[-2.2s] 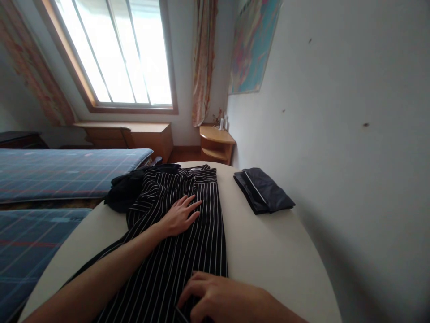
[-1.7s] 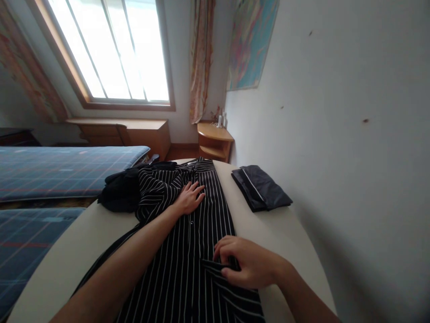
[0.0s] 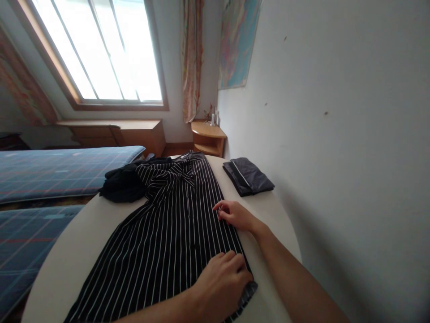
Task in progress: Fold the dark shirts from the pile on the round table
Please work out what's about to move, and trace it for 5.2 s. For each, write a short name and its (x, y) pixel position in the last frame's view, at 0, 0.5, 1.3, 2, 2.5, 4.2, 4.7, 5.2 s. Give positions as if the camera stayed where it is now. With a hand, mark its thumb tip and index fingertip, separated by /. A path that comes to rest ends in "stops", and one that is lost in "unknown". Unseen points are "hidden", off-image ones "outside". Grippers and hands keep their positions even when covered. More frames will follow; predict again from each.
left hand: (246, 282)/(249, 283) (247, 290)/(249, 286) (254, 308)/(259, 288) (233, 295)/(242, 295) (206, 269)/(209, 269) unknown
right hand: (219, 213)/(214, 211) (220, 213)/(214, 211) (219, 211)/(214, 210) (218, 213)/(214, 212) (202, 223)/(195, 225) (205, 225)/(199, 218) (204, 197)/(205, 196) (200, 179)/(204, 177)

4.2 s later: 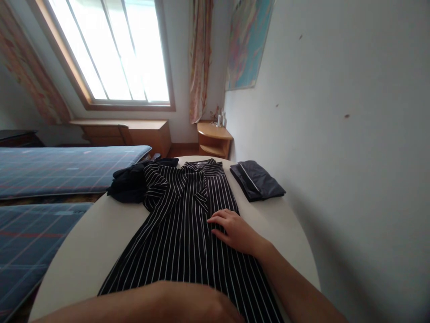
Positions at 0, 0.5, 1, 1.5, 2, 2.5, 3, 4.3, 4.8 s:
black shirt with white stripes: (190, 220) (188, 217) (186, 212) (185, 212) (186, 214) (190, 219) (193, 220) (194, 222) (195, 223)
right hand: (213, 231)/(207, 224) (212, 202)/(213, 200) (207, 183)/(211, 180) (202, 181)/(205, 183) (205, 187)/(207, 182) (212, 190)/(213, 183) (214, 184)/(213, 183) (227, 160)/(225, 163) (226, 160)/(225, 160)

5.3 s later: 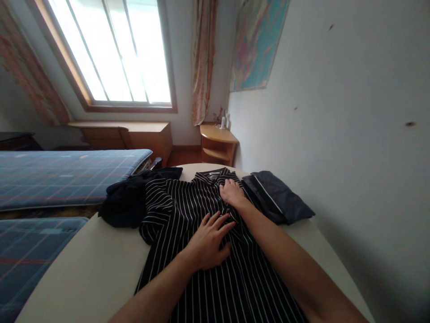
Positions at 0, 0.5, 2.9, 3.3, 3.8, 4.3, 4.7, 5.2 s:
left hand: (227, 245)/(236, 224) (179, 213)/(182, 200) (121, 211)/(111, 210) (157, 221)/(156, 208) (158, 237)/(149, 222) (148, 238)/(145, 218) (154, 228)/(155, 218) (155, 229)/(165, 219)
right hand: (221, 185)/(227, 182) (224, 188)/(225, 186) (223, 190)/(220, 190) (223, 190)/(220, 190) (201, 217)/(207, 217) (217, 220)/(219, 214) (218, 218)/(218, 214) (177, 188)/(181, 186)

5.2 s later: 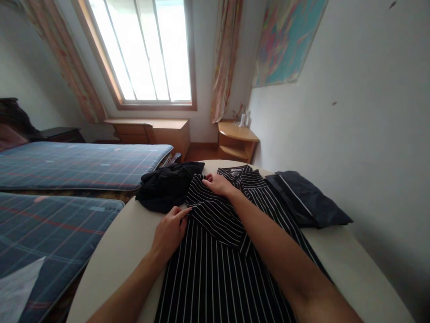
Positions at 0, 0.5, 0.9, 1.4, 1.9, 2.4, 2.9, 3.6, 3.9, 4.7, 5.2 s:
left hand: (184, 216)/(192, 209) (180, 216)/(190, 210) (183, 212)/(186, 215) (186, 212)/(189, 207) (187, 212)/(190, 206) (186, 210)/(189, 207) (184, 211)/(186, 203) (185, 210)/(189, 206) (186, 209)/(189, 207) stops
right hand: (202, 182)/(205, 180) (195, 169)/(194, 169) (208, 175)/(204, 173) (211, 178)/(214, 174) (216, 189)/(216, 183) (220, 227)/(218, 208) (230, 225)/(226, 210) (249, 213)/(246, 211) (245, 215)/(238, 209) (211, 227)/(214, 221) (198, 196)/(202, 197)

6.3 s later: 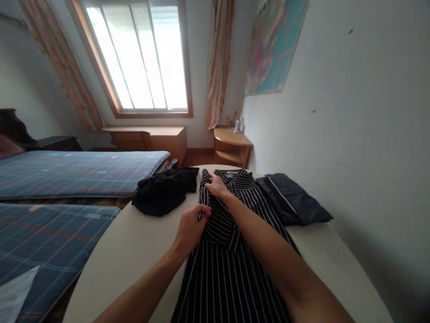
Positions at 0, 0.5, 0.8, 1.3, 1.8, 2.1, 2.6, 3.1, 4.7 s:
black shirt with white stripes: (227, 246) (237, 245) (236, 242) (232, 232) (232, 231) stops
left hand: (205, 215)/(210, 216) (237, 223)/(240, 211) (237, 226)/(232, 210) (231, 212)/(226, 198) (221, 231)/(214, 204) (205, 249)/(204, 220) (195, 274)/(204, 229) outside outside
right hand: (207, 185)/(205, 172) (231, 188)/(227, 181) (240, 195)/(239, 194) (236, 206)/(239, 196) (236, 204)/(234, 195) (232, 210)/(227, 204) (232, 210)/(224, 201) (237, 203)/(231, 199) (238, 209)/(232, 207)

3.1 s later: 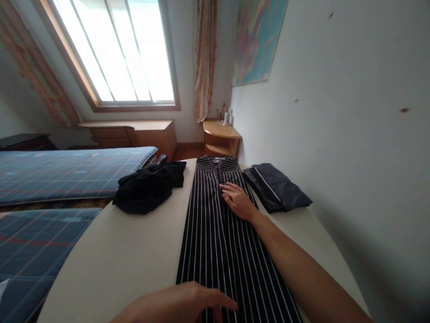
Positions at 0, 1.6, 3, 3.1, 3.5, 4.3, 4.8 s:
black shirt with white stripes: (220, 222) (220, 220) (224, 239) (225, 241) (225, 245) (224, 243) (226, 248)
left hand: outside/(239, 310) outside outside/(238, 302) outside outside outside outside
right hand: (223, 195)/(218, 191) (224, 200)/(219, 198) outside/(233, 302) outside outside outside outside

